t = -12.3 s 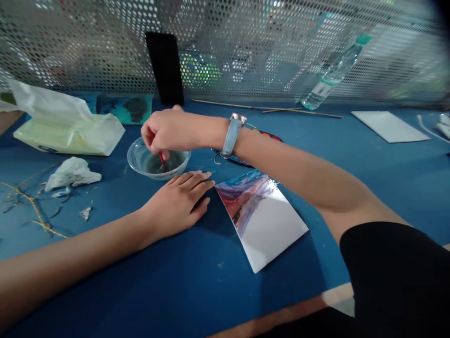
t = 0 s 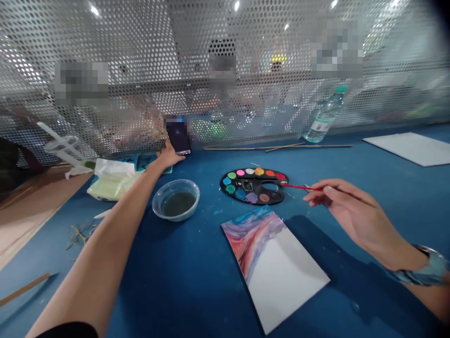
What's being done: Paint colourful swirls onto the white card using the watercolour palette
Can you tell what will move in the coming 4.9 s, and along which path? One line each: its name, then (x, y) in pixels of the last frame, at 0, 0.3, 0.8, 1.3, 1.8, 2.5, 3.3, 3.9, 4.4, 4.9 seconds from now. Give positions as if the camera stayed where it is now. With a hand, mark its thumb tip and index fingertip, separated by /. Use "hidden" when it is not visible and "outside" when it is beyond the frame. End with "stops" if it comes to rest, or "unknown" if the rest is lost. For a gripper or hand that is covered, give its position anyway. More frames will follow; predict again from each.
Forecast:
thin red paintbrush: (311, 189) (315, 187) (318, 186) (320, 186) (318, 185) (319, 185) (242, 171) (181, 193) (186, 182) (243, 168)
right hand: (323, 188)/(315, 189) (323, 186)/(318, 187) (326, 185)/(322, 186) (329, 180)/(323, 185) (331, 180)/(325, 184) (334, 180)/(325, 183) (248, 165)/(238, 175) (171, 185)/(175, 195) (181, 170)/(185, 179) (249, 153)/(248, 162)

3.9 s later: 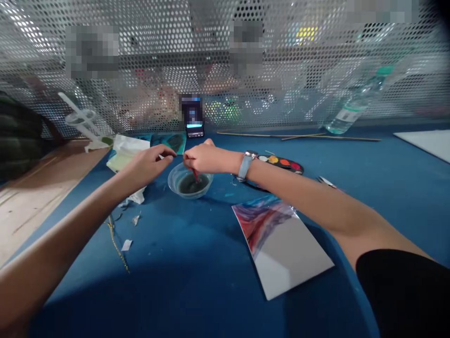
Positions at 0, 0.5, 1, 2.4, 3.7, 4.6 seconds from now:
thin red paintbrush: (195, 172) (201, 161) (258, 152) (255, 159) (310, 276) (313, 268)
left hand: (177, 157)/(174, 156) (181, 166)/(178, 164) (181, 166)/(179, 164) (182, 165)/(179, 163) outside/(278, 329) outside
right hand: (185, 163)/(189, 173) (197, 148)/(200, 158) (268, 136)/(265, 147) (257, 147)/(256, 157) (328, 284)/(306, 277) (334, 273)/(311, 257)

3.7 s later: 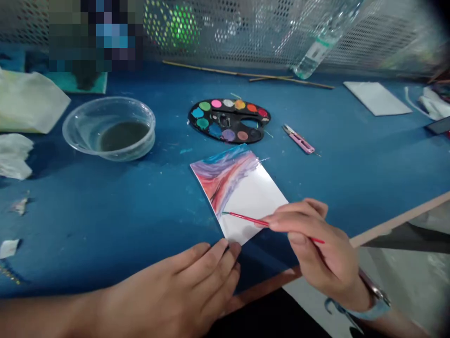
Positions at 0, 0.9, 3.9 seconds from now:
thin red paintbrush: (273, 226) (273, 216) (307, 189)
left hand: (222, 318)/(239, 277) (204, 310)/(231, 284) (219, 280)/(239, 260)
right hand: (289, 230)/(268, 228) (291, 216)/(273, 206) (321, 191)/(299, 188)

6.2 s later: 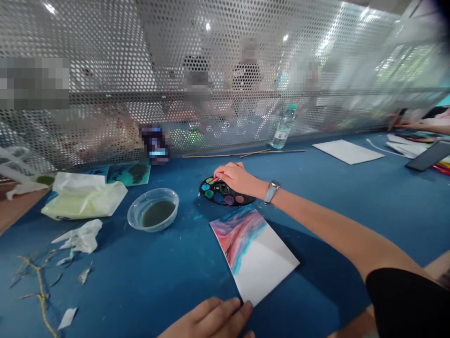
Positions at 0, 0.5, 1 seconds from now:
thin red paintbrush: (219, 178) (215, 175) (263, 193)
right hand: (216, 172)/(213, 181) (207, 180)/(206, 170) (267, 190)/(260, 195)

